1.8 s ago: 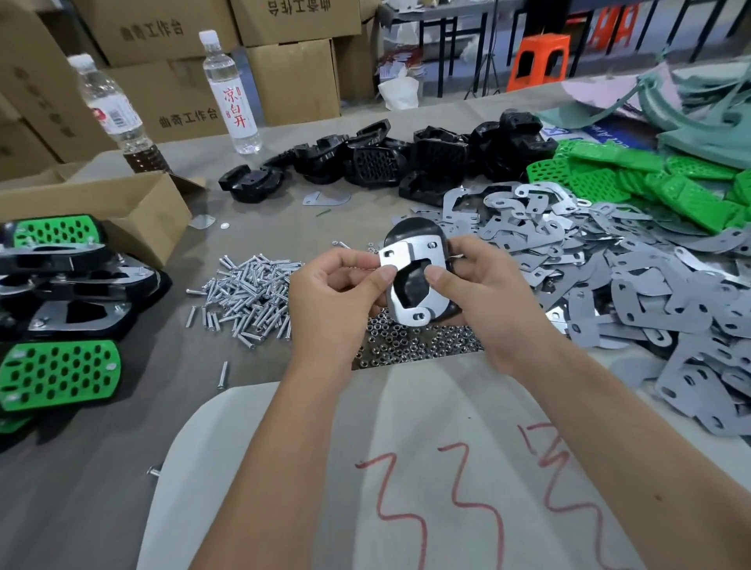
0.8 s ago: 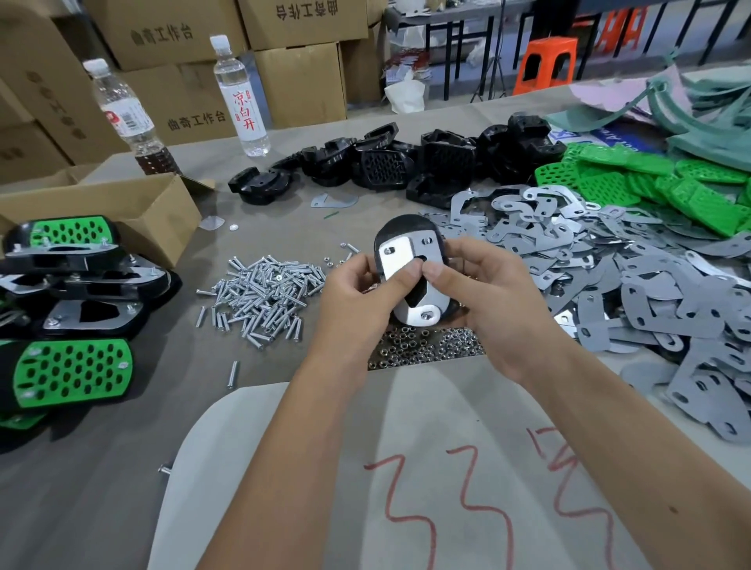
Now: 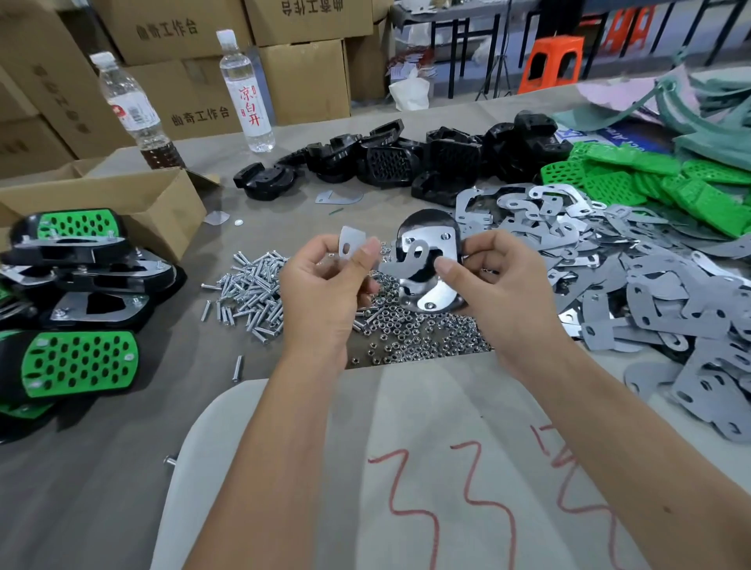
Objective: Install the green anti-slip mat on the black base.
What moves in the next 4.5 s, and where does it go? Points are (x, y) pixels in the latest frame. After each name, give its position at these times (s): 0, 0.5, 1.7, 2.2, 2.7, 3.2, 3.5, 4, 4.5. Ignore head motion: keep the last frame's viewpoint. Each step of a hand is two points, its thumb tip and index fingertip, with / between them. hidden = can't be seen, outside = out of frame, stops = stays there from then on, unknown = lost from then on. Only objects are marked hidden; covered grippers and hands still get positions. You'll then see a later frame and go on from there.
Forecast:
black base with green anti-slip mat: (428, 260) (438, 261) (416, 269) (369, 277) (398, 297) stops
gray metal plate with cutout: (383, 253) (400, 270) (416, 278) (372, 281) (400, 299) (409, 303) (406, 303) (403, 301) (405, 297)
small steel nut: hidden hidden hidden hidden (436, 267) (423, 276) (425, 278) (419, 275) (420, 268)
left hand: (372, 245)/(368, 253) (373, 276)/(372, 254) (403, 264)/(391, 258) (372, 259)/(366, 270) (403, 275)/(397, 280) (414, 277)/(407, 276) (411, 276)/(409, 276) (406, 273)/(404, 273) (406, 270)/(403, 275)
right hand: (437, 257)/(456, 250) (442, 254)/(464, 251) (424, 270)/(445, 265) (425, 334)/(419, 329) (436, 275)/(438, 262) (429, 279)/(433, 271) (426, 286)/(430, 278) (426, 280)/(426, 281) (429, 271)/(420, 262)

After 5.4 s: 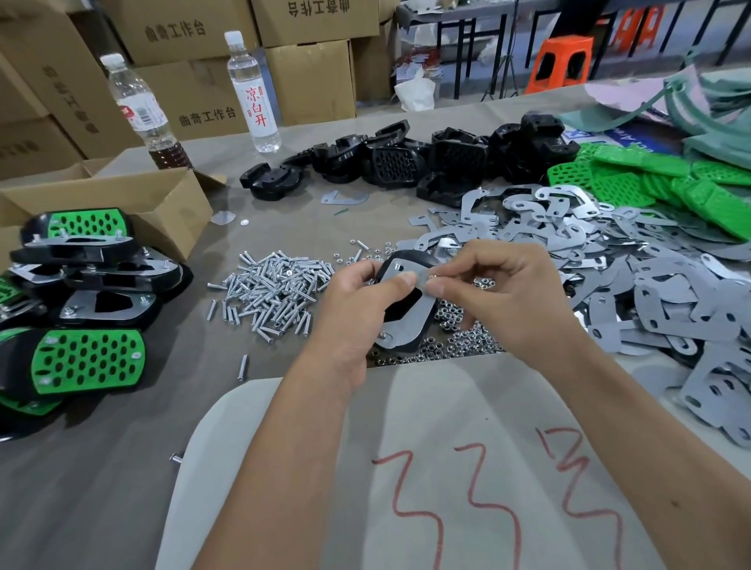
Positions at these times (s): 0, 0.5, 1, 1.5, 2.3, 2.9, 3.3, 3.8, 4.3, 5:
black base with green anti-slip mat: (405, 300) (403, 297) (406, 295) (407, 298) (403, 299) (395, 296) (404, 300) (421, 295) (430, 289) (407, 312)
gray metal plate with cutout: (406, 304) (404, 302) (407, 300) (409, 303) (406, 302) (398, 299) (407, 304) (432, 304) (441, 299) (407, 312)
small steel nut: (426, 279) (423, 275) (425, 273) (423, 277) (425, 277) (443, 259) (424, 277) (435, 267) (449, 257) (432, 292)
left hand: (409, 278)/(410, 279) (407, 276)/(408, 276) (408, 271)/(407, 274) (416, 275)/(413, 274) (410, 275)/(408, 280) (399, 273)/(395, 276) (414, 275)/(405, 279) (433, 273)/(405, 283) (435, 275)/(416, 282) (401, 290)/(406, 298)
right hand: (427, 285)/(432, 282) (430, 282)/(418, 272) (426, 283)/(424, 259) (429, 282)/(424, 269) (432, 284)/(425, 274) (445, 263)/(450, 279) (432, 281)/(426, 275) (440, 267)/(443, 271) (451, 252)/(466, 269) (451, 270)/(457, 266)

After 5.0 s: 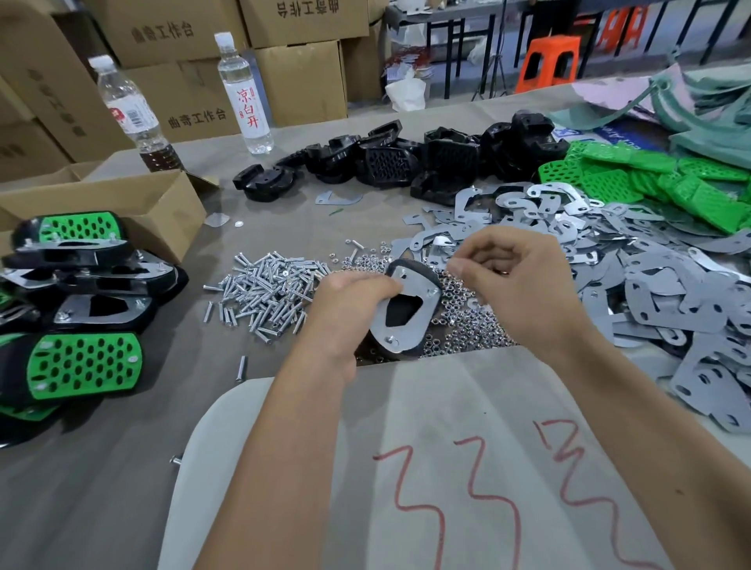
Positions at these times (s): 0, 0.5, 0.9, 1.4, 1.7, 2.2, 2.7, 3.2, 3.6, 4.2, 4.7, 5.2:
black base with green anti-slip mat: (404, 309) (415, 327) (417, 327) (415, 328) (414, 328) (415, 329) (414, 329) (413, 328) (410, 323) (412, 323) (416, 322) (408, 329)
gray metal plate with cutout: (404, 309) (418, 325) (419, 325) (416, 328) (414, 326) (415, 326) (414, 327) (413, 326) (410, 321) (409, 320) (416, 320) (408, 326)
small steel nut: (428, 289) (446, 315) (450, 318) (449, 322) (447, 320) (448, 320) (449, 320) (446, 316) (443, 312) (444, 310) (449, 307) hidden
small steel nut: (452, 262) (421, 286) (425, 286) (426, 292) (423, 290) (424, 289) (424, 290) (422, 290) (426, 286) (421, 283) (422, 286) (416, 294)
left hand: (398, 288)/(403, 296) (424, 299)/(422, 307) (415, 299)/(415, 299) (415, 308)/(419, 305) (413, 306)/(416, 307) (411, 307)/(416, 308) (407, 307)/(403, 302) (407, 307)/(406, 304) (405, 302)/(406, 304) (400, 301)/(405, 303) (408, 302)/(409, 304) (411, 302)/(404, 318)
right hand: (447, 268)/(452, 263) (428, 293)/(423, 286) (429, 293)/(428, 286) (423, 301)/(438, 293) (424, 300)/(423, 288) (429, 296)/(423, 285) (430, 297)/(423, 286) (429, 301)/(419, 280) (432, 286)/(431, 287) (447, 257)/(430, 288) (447, 258)/(458, 280) (424, 292)/(415, 292)

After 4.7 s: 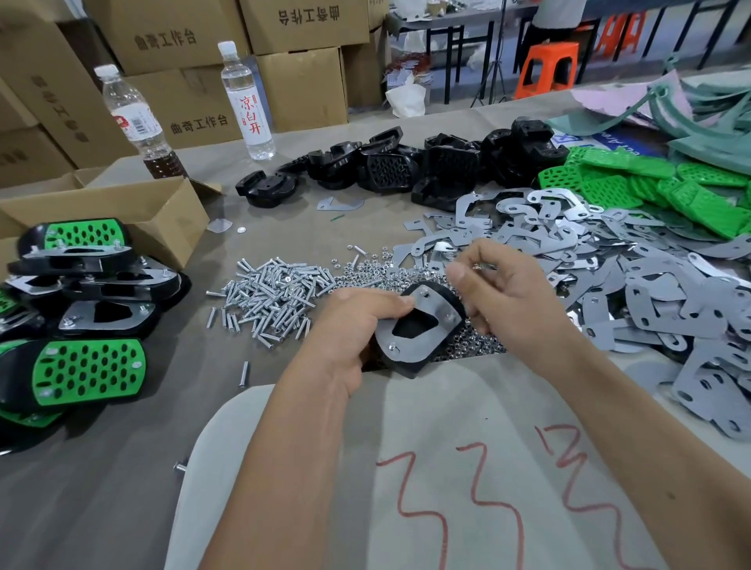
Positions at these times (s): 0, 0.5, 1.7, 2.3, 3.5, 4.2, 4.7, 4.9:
black base with green anti-slip mat: (418, 328) (410, 335) (422, 313) (420, 304) (391, 272) (393, 276) (391, 277) (384, 276)
gray metal plate with cutout: (418, 326) (410, 331) (432, 318) (428, 307) (395, 266) (398, 270) (396, 271) (390, 269)
small steel nut: (451, 313) hidden hidden hidden (387, 239) (388, 243) (387, 247) (381, 245)
small steel nut: (424, 291) (418, 300) (424, 273) (428, 268) (368, 263) (369, 267) (366, 265) (362, 263)
left hand: (409, 307)/(410, 310) (412, 308)/(405, 324) (424, 301)/(423, 290) (416, 300)/(416, 285) (421, 289)/(402, 263) (418, 290)/(402, 268) (417, 288)/(401, 270) (416, 287)/(393, 266)
right hand: (448, 264)/(459, 286) (425, 298)/(417, 298) (431, 271)/(439, 269) (435, 252)/(443, 272) (426, 285)/(427, 276) (428, 290)/(426, 285) (438, 271)/(425, 260) (433, 280)/(421, 276)

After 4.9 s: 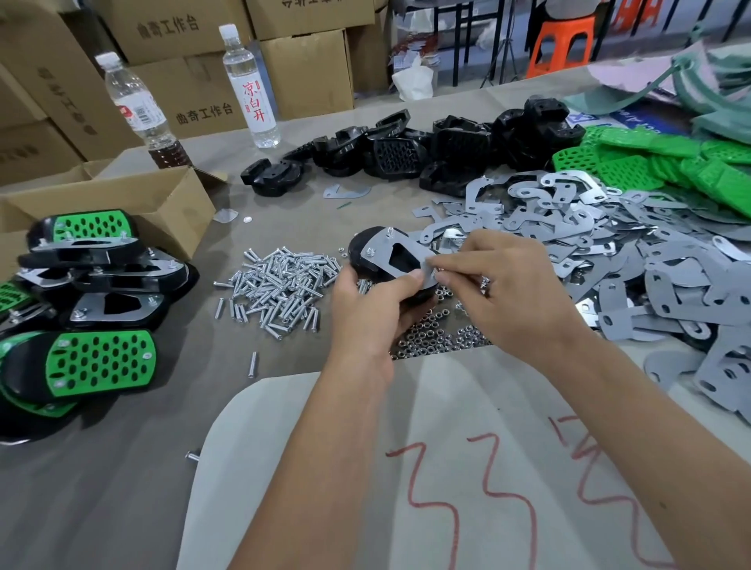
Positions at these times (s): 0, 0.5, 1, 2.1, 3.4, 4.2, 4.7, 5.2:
black base with green anti-slip mat: (392, 264) (392, 261) (396, 262) (393, 258) (381, 257) (396, 268) (414, 253) (383, 266)
gray metal plate with cutout: (398, 257) (402, 256) (403, 258) (398, 252) (384, 251) (407, 263) (429, 246) (396, 258)
small steel nut: (388, 233) (389, 230) (395, 232) (390, 225) (370, 227) hidden hidden hidden
small steel nut: (370, 251) (371, 249) (376, 250) (368, 248) (351, 251) (384, 249) (413, 247) (368, 244)
small steel nut: (433, 270) (435, 268) (431, 281) (430, 268) (416, 262) (429, 276) stops
left hand: (425, 275)/(401, 254) (425, 276)/(397, 251) (425, 284)/(404, 259) (422, 274)/(405, 250) (405, 269)/(384, 253) (403, 269)/(399, 257) (440, 272)/(428, 249) (399, 265)/(395, 249)
right hand: (443, 268)/(430, 264) (436, 271)/(433, 259) (445, 276)/(433, 280) (434, 277)/(425, 259) (461, 238)/(489, 300) (432, 273)/(447, 287) (457, 245)/(476, 282) (432, 277)/(445, 287)

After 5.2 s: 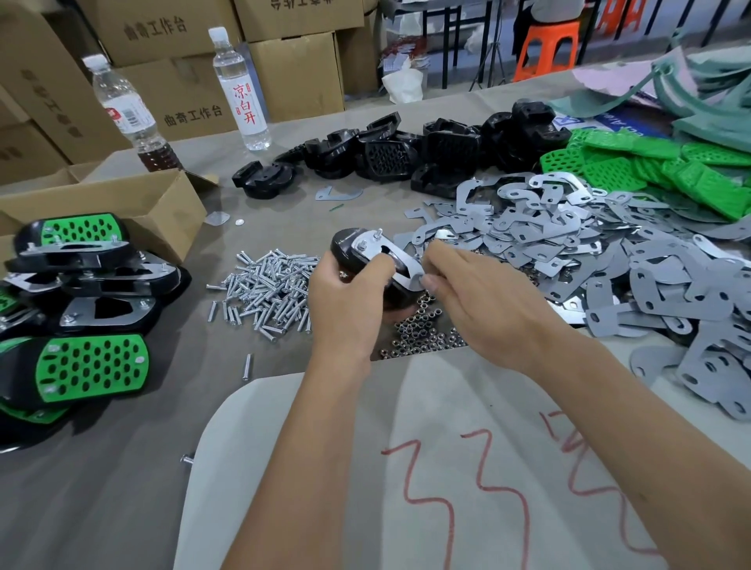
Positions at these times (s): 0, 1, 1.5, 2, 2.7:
black base with green anti-slip mat: (377, 267) (400, 263) (412, 254) (382, 250) (410, 251)
gray metal plate with cutout: (390, 259) (413, 254) (425, 247) (395, 242) hidden
small steel nut: (361, 246) (393, 243) hidden hidden hidden
small steel nut: (420, 277) (443, 271) (454, 269) (431, 257) hidden
left hand: (392, 266)/(388, 250) (423, 266)/(410, 252) (438, 261)/(416, 268) (401, 248)/(396, 240) (401, 259)/(378, 258)
right hand: (425, 277)/(437, 287) (446, 260)/(455, 286) (461, 263)/(471, 300) (420, 261)/(440, 255) (440, 254)/(434, 263)

